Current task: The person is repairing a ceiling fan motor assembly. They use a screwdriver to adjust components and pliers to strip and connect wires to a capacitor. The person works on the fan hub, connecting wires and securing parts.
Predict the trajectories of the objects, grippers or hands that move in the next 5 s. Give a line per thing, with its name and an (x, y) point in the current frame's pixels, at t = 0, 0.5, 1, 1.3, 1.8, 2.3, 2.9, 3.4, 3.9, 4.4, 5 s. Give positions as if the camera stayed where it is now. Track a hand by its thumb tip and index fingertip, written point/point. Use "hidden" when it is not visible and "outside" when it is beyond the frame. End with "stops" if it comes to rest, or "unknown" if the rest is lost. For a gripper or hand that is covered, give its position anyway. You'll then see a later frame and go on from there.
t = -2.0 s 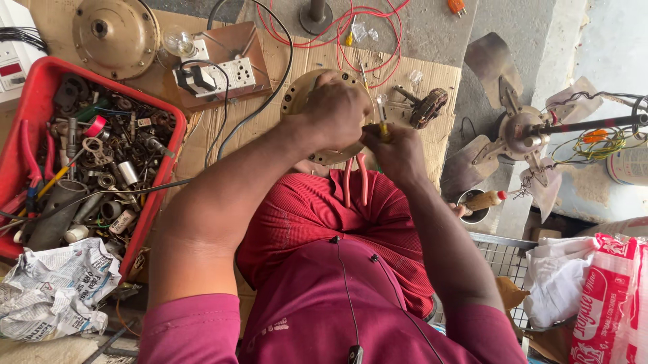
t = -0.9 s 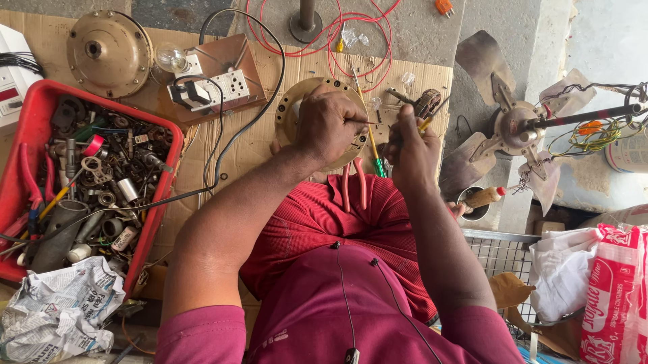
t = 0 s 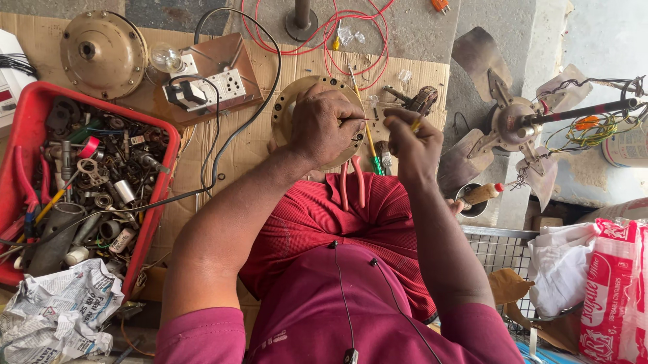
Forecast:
small yellow-handled screwdriver: (416, 123) (405, 126) (414, 129) (409, 127) (407, 126) (405, 132) (366, 150) (354, 146) stops
left hand: (365, 122)/(361, 121) (365, 123)/(362, 119) (364, 124)/(362, 120) (365, 126)/(361, 121) (366, 130)/(361, 126) (357, 141)/(360, 132) (329, 139)/(327, 131) (319, 132)/(318, 128) stops
right hand: (392, 118)/(389, 116) (378, 122)/(380, 120) (393, 122)/(381, 122) (387, 122)/(373, 122) (383, 126)/(376, 122) (385, 131)/(375, 130) (377, 161)/(376, 149) (363, 160)/(364, 146) (372, 147)/(359, 147) (369, 148)/(362, 148) (369, 149)/(363, 144)

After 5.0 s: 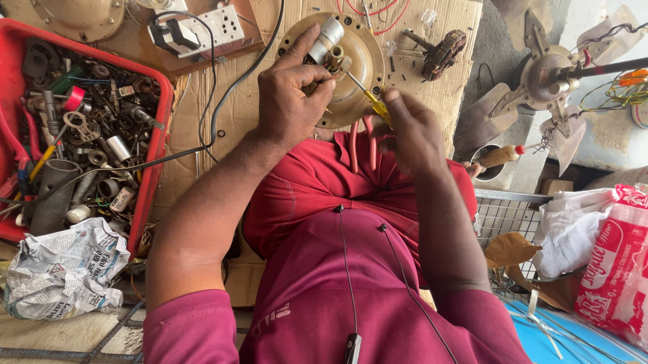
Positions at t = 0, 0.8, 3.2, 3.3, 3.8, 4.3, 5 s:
left hand: (329, 81)/(326, 79) (322, 82)/(319, 77) (332, 76)/(321, 83) (333, 75)/(323, 83) (331, 75)/(322, 89) (334, 75)/(322, 95) (335, 73)/(322, 94)
right hand: (384, 103)/(377, 98) (373, 113)/(367, 107) (383, 108)/(372, 108) (380, 108)/(370, 112) (377, 103)/(375, 102) (385, 108)/(379, 107) (386, 105)/(373, 112)

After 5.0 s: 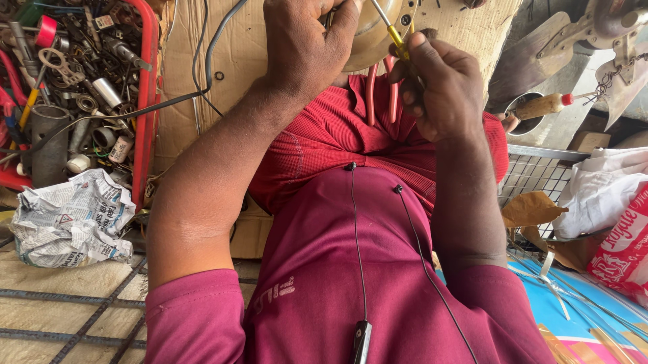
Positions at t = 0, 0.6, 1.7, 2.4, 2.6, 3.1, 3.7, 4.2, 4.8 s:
small yellow-handled screwdriver: (394, 34) (394, 34) (390, 30) (388, 31) (387, 25) (384, 25) (383, 21) (383, 32) (375, 27)
left hand: outside/(338, 23) outside/(343, 18) outside outside outside outside outside outside outside
right hand: (418, 38)/(400, 48) (419, 34)/(399, 51) (388, 46)/(397, 25) (388, 47)/(399, 23) (400, 28)/(393, 27) (395, 34)/(392, 29) (390, 33)/(393, 21) (395, 46)/(391, 35) (388, 39)/(380, 33)

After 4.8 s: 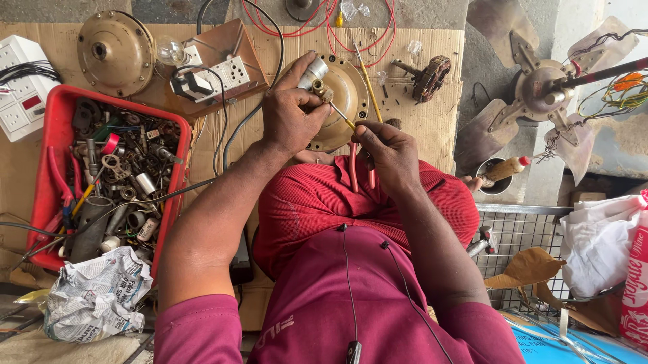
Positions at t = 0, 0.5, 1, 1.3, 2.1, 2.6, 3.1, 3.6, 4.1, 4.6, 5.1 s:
small yellow-handled screwdriver: (350, 123) (354, 126) (348, 125) (348, 129) (347, 131) (349, 131) (351, 132) (362, 128) (359, 128) (367, 122) (345, 120)
left hand: (327, 106)/(320, 106) (328, 107)/(320, 107) (329, 110)/(318, 110) (328, 109)/(318, 111) (327, 110)/(318, 105) (325, 112)/(319, 107) (327, 113)/(321, 111) (324, 112)/(319, 103) (317, 131)/(322, 117) (320, 121)/(322, 103) (306, 125)/(310, 112)
right hand: (361, 130)/(356, 127) (351, 138)/(357, 123) (355, 132)/(352, 128) (359, 126)/(348, 137) (358, 133)/(349, 128) (351, 141)/(354, 130) (356, 139)/(356, 132) (373, 134)/(362, 130) (370, 134)/(363, 127) (369, 131)/(368, 117) (357, 123)/(350, 129)

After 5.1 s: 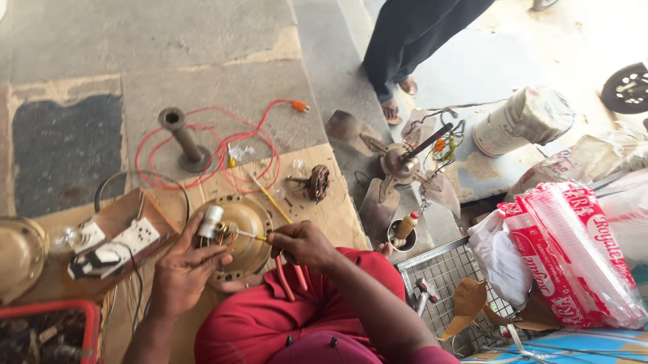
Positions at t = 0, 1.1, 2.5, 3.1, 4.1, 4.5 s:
small yellow-handled screwdriver: (260, 239) (280, 235) (266, 243) (258, 247) (261, 241) (263, 239)
left hand: (224, 257)/(224, 244) (235, 245)/(234, 241) (227, 252)/(226, 251) (220, 257)/(217, 255) (221, 255)/(220, 254) (223, 253)/(223, 254)
right hand: (271, 237)/(269, 244) (291, 238)/(286, 234) (278, 237)/(273, 244) (270, 246)/(265, 247) (267, 245)/(271, 242) (265, 242)/(270, 237)

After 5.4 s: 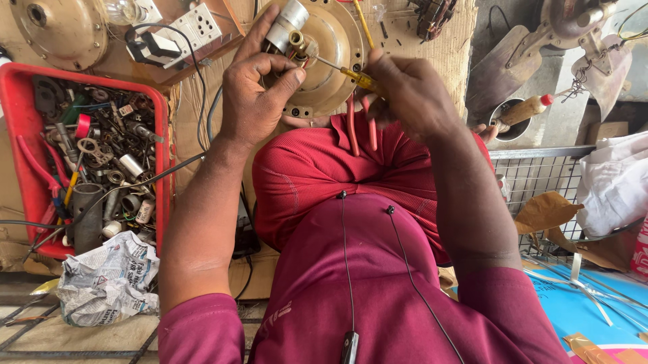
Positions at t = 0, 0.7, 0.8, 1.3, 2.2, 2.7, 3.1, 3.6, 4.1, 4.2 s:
right hand: (364, 69)/(359, 83) (365, 69)/(362, 76) (361, 71)/(365, 70) (375, 59)/(364, 79) (368, 67)/(364, 70) (360, 70)/(357, 79) (350, 76)/(354, 74) (355, 72)/(353, 81) (350, 77)/(354, 71) (347, 78)/(353, 69)

